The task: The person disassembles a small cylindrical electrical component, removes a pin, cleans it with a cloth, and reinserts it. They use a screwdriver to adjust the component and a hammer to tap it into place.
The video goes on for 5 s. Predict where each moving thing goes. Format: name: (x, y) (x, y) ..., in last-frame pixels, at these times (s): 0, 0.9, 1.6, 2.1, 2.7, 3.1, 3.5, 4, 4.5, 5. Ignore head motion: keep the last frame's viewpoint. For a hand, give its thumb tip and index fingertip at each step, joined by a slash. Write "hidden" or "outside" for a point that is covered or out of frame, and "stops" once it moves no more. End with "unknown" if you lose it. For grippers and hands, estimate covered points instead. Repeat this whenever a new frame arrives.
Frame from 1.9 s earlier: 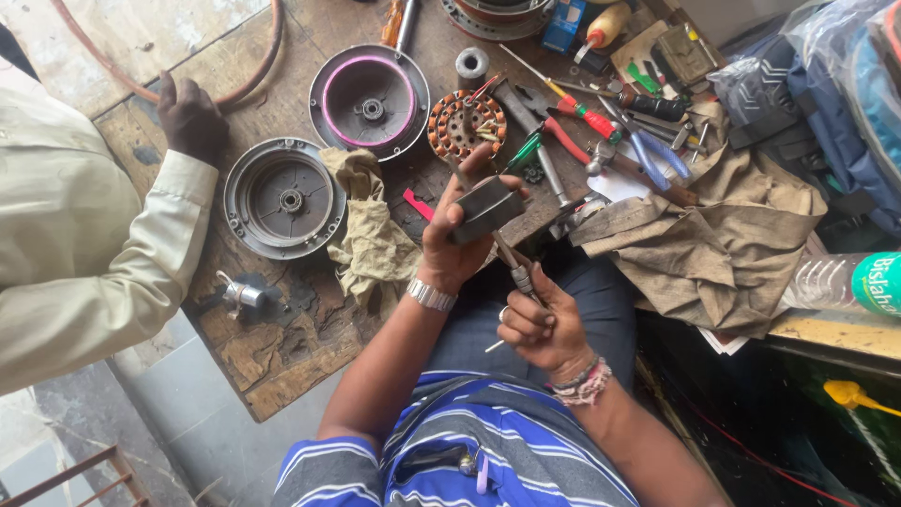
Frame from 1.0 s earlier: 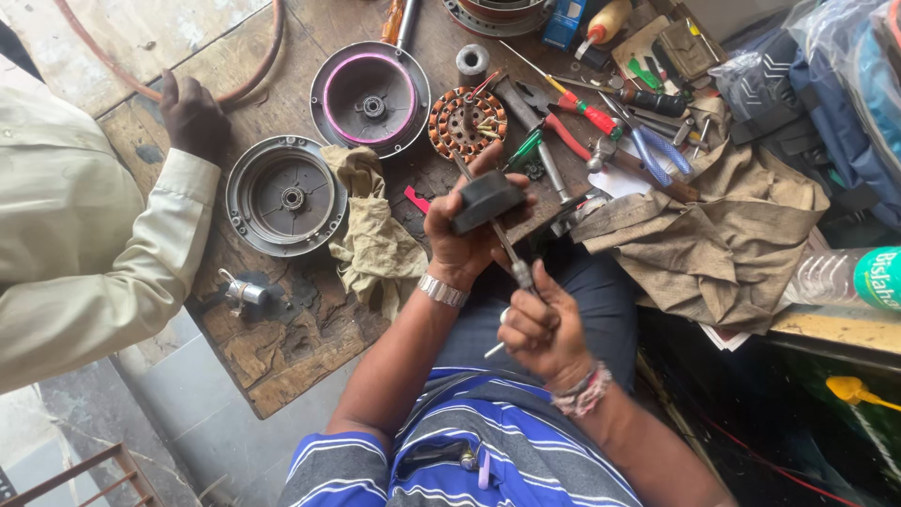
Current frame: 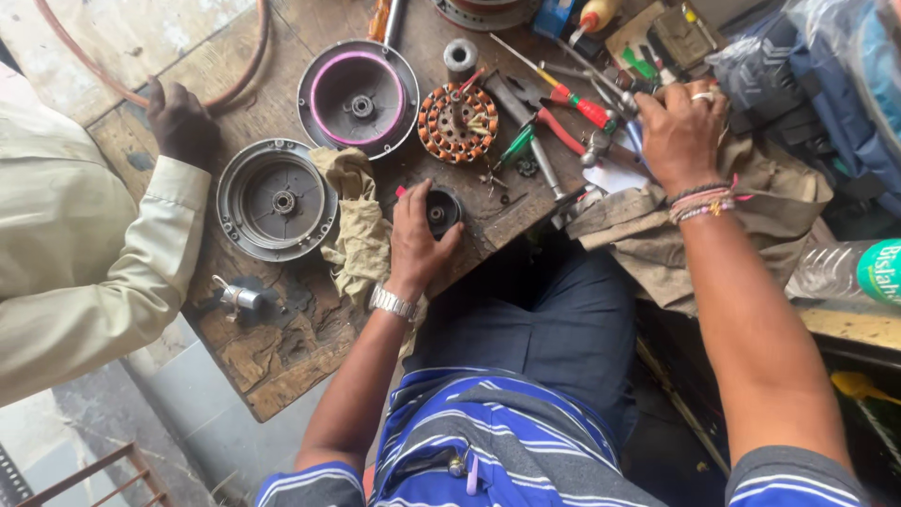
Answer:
small beige cleaning rag: (356, 232) (370, 215) (419, 226) (354, 231) (374, 217) (418, 202) (445, 198) (453, 208) (458, 220) (460, 261)
metal pin with wire bracket: hidden (487, 172) (396, 199) (325, 220) (339, 207) (383, 191) (413, 186) (423, 194) (438, 200) (442, 236)
green-handled screwdriver: (515, 145) (515, 145) (515, 145) (515, 145) (583, 168) (569, 83) stops
reddish-brown sandpaper scrap: hidden hidden hidden hidden hidden hidden hidden hidden (670, 59) (615, 161)
left hand: (457, 228)/(425, 181) (347, 234)/(348, 216) (397, 227)/(391, 198) (309, 227)/(299, 199) (321, 206)/(317, 176) (366, 193)/(365, 160) (399, 179)/(398, 156) (409, 189)/(408, 167) (421, 199)/(420, 175) (427, 239)/(420, 209)
right hand: (637, 115)/(635, 98) (490, 171)/(491, 161) (401, 234)/(408, 216) (496, 229)/(502, 211) (610, 156)/(615, 144) (646, 32)/(654, 21) (648, 45)/(617, 40) (634, 60)/(627, 46) (646, 55)/(659, 47) (631, 141)/(640, 118)

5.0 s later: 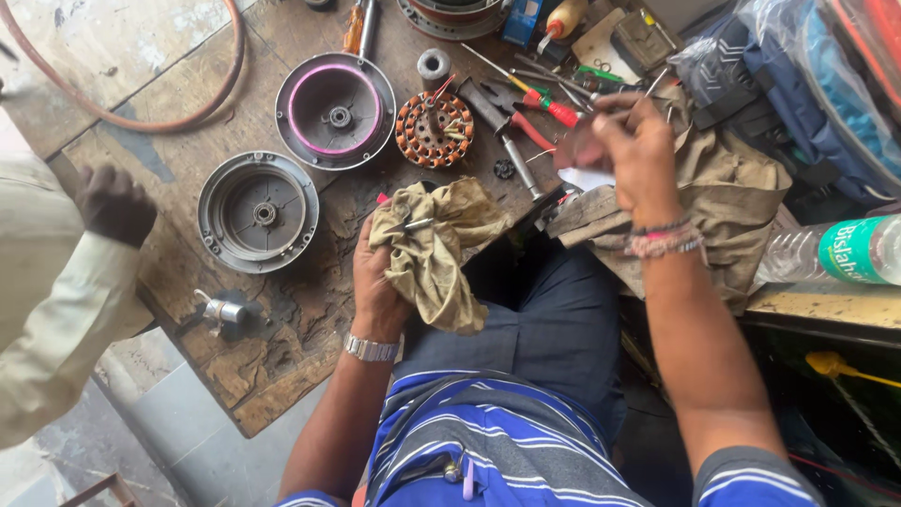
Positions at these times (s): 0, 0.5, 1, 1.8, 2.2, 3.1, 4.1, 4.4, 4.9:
small beige cleaning rag: (435, 248) (458, 263) (464, 278) (404, 254) (441, 267) (454, 266) (447, 269) (445, 268) (436, 269)
metal pin with wire bracket: (417, 225) (460, 244) (474, 249) (494, 231) (460, 250) hidden hidden hidden hidden
reddish-brown sandpaper scrap: (581, 145) (502, 237) (503, 258) (513, 257) (471, 281) hidden hidden hidden hidden
left hand: (402, 229)/(394, 200) (439, 240)/(433, 213) (457, 241)/(455, 225) (369, 238)/(371, 215) (446, 253)/(441, 215) (449, 236)/(444, 221) (442, 250)/(433, 230) stops
right hand: (595, 124)/(603, 102) (502, 218)/(509, 212) (491, 240)/(488, 228) (507, 235)/(503, 221) (473, 262)/(461, 245) (471, 254)/(471, 234) (462, 262)/(462, 249) (464, 267)/(463, 249) (459, 261)/(462, 245)

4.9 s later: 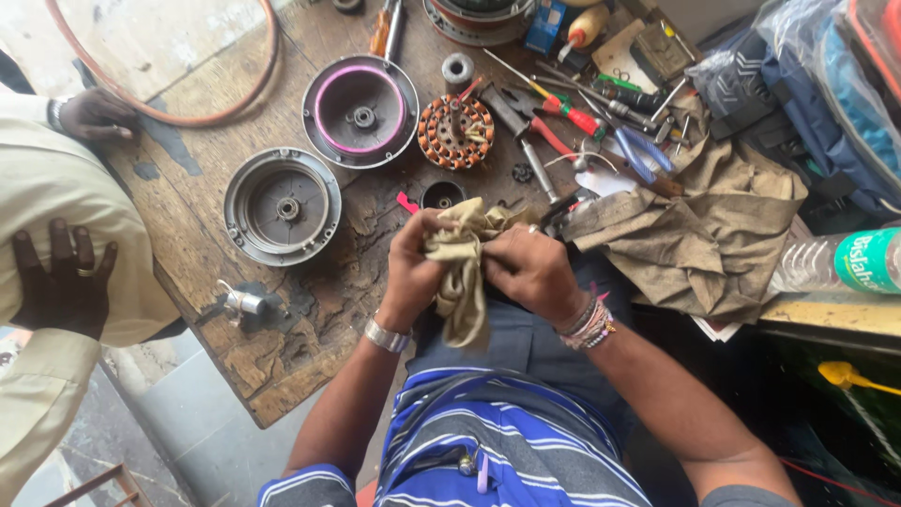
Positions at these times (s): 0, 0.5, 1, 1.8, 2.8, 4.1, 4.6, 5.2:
small beige cleaning rag: (462, 265) (466, 239) (460, 263) (458, 259) (453, 278) (441, 309) (403, 231) (359, 247)
metal pin with wire bracket: hidden hidden hidden (470, 252) (474, 246) hidden (541, 203) (483, 220)
reddish-brown sandpaper scrap: hidden hidden hidden (492, 278) (498, 268) hidden (552, 214) (509, 237)
left hand: (469, 247)/(455, 227) (466, 256)/(452, 239) (451, 232)/(441, 218) (466, 270)/(462, 242) (464, 252)/(461, 231) (451, 254)/(459, 236) (368, 214)/(364, 192) (481, 228)/(488, 203)
right hand: (486, 257)/(489, 241) (477, 252)/(470, 244) (484, 256)/(484, 242) (473, 254)/(468, 248) (486, 245)/(480, 243) (469, 266)/(475, 254) (543, 185)/(540, 186) (495, 222)/(491, 215)

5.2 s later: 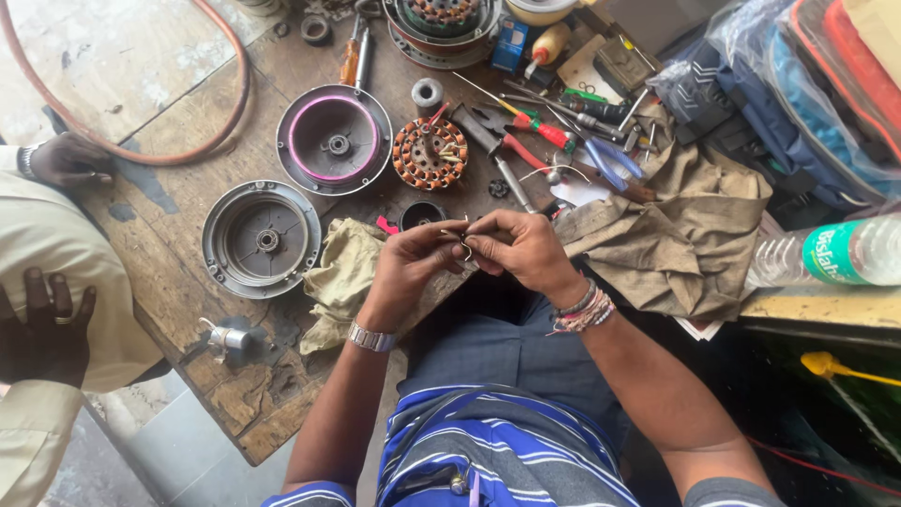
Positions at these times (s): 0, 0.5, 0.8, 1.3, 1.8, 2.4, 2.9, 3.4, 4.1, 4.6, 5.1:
metal pin with wire bracket: (462, 242) (456, 252) (442, 239) (413, 235) (417, 238) (447, 235) (451, 241) (456, 240) (459, 241) (460, 254) (459, 257)
reddish-brown sandpaper scrap: (489, 258) (484, 265) (505, 244) hidden hidden hidden hidden hidden hidden hidden hidden
left hand: (460, 251)/(466, 224) (449, 255)/(457, 239) (428, 251)/(433, 238) (413, 247)/(406, 233) (412, 250)/(407, 238) (430, 243)/(431, 234) (435, 243)/(442, 238) (439, 240)/(446, 235) (442, 242)/(447, 236) (446, 257)/(448, 248) (447, 261)/(450, 251)
right hand: (474, 243)/(469, 237) (469, 246)/(463, 245) (490, 230)/(487, 228) (559, 112)/(582, 79) (477, 225)/(473, 213) (463, 232)/(464, 221) (467, 235)/(462, 228) (470, 238)/(463, 227) (475, 239)/(470, 226) (479, 256)/(474, 241) (476, 261)/(469, 245)

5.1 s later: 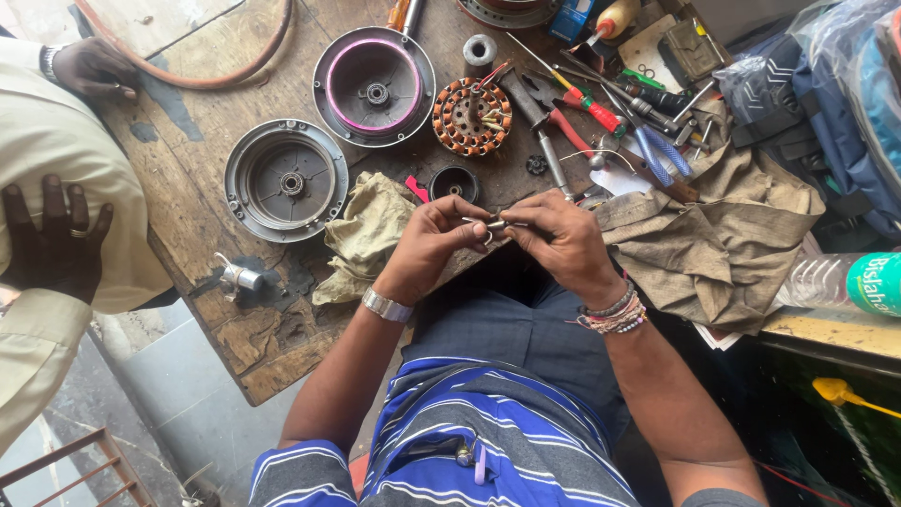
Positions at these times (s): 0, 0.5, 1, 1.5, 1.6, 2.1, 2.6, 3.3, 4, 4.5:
black cylindrical rotor cup: (453, 186) (453, 186) (453, 186) (455, 192) (455, 193) (512, 199) (504, 215) (508, 238) (505, 236) (508, 251)
metal pin with wire bracket: (493, 225) (498, 230) (478, 214) (407, 211) (416, 205) (499, 204) (477, 214) (480, 231) hidden hidden
left hand: (480, 228)/(484, 218) (485, 228)/(490, 220) (466, 218)/(469, 208) (398, 218)/(397, 208) (405, 215)/(404, 200) (489, 213)/(489, 202) (471, 222)/(475, 206) (484, 235)/(490, 225) (478, 233)/(482, 221) (480, 247)/(487, 236)
right hand: (510, 231)/(506, 214) (511, 238)/(503, 214) (522, 228)/(541, 189) (451, 217)/(467, 162) (441, 213)/(452, 157) (550, 182)/(524, 180) (513, 243)/(511, 176) (511, 275)/(520, 213) (518, 280)/(538, 216) (516, 278)/(520, 218)

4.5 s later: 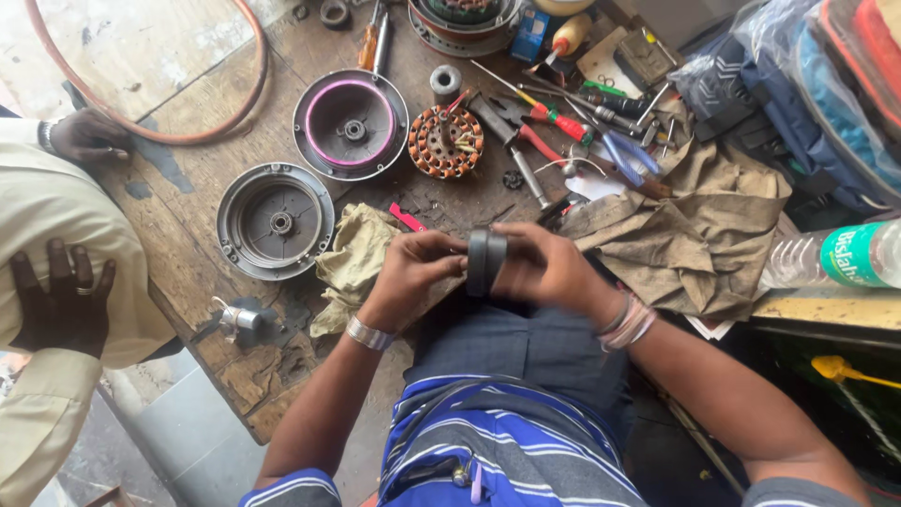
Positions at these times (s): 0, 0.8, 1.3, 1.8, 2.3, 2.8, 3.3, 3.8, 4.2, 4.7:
black cylindrical rotor cup: (487, 262) (483, 263) (498, 250) (496, 255) (506, 260) (522, 258) (521, 248) (523, 243) (575, 210) (475, 241)
metal pin with wire bracket: hidden hidden hidden hidden (487, 252) (501, 253) (496, 244) (500, 239) (437, 201) (436, 207)
left hand: (463, 262)/(469, 251) (469, 257)/(475, 245) (477, 251)/(483, 236) (469, 259)/(476, 243) (476, 272)/(481, 256) (492, 266)/(495, 252) (488, 252)/(490, 240) (490, 248)/(493, 235) (435, 207)/(430, 196) (445, 215)/(491, 219)
right hand: (497, 288)/(496, 230) (493, 294)/(495, 240) (499, 279)/(506, 217) (504, 285)/(508, 222) (514, 265)/(499, 235) (532, 279)/(529, 226) (534, 286)/(537, 243) (526, 261)/(518, 214) (579, 231)/(581, 179) (523, 263)/(533, 185)

